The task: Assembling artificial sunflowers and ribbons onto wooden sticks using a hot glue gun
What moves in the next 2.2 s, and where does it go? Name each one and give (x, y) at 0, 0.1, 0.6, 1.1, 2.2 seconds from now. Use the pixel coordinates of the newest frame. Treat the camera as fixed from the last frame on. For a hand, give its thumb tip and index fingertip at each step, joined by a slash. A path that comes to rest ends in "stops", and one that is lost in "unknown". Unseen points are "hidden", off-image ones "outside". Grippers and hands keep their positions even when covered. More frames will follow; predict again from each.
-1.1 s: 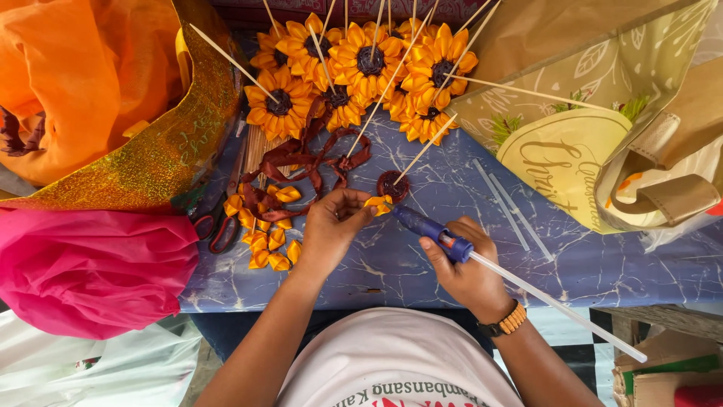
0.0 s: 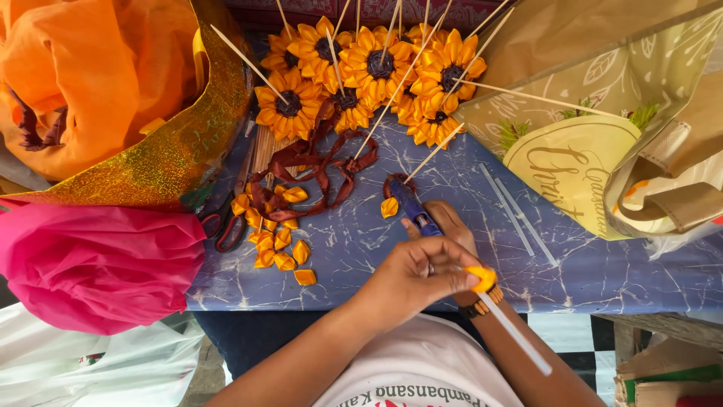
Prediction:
blue hot glue gun: (415, 211) (412, 208) (429, 216) (416, 215) (475, 198)
orange ribbon petal: (482, 278) (478, 270) (358, 187) (359, 186) (350, 177)
left hand: (474, 280)/(474, 265) (473, 271)/(474, 256) (359, 192)/(351, 180) (360, 190)/(351, 181) (344, 176)/(351, 165)
right hand: (403, 222)/(416, 213) (401, 219)/(413, 213) (425, 225)/(438, 239) (411, 221)/(435, 242) (471, 242)/(491, 247)

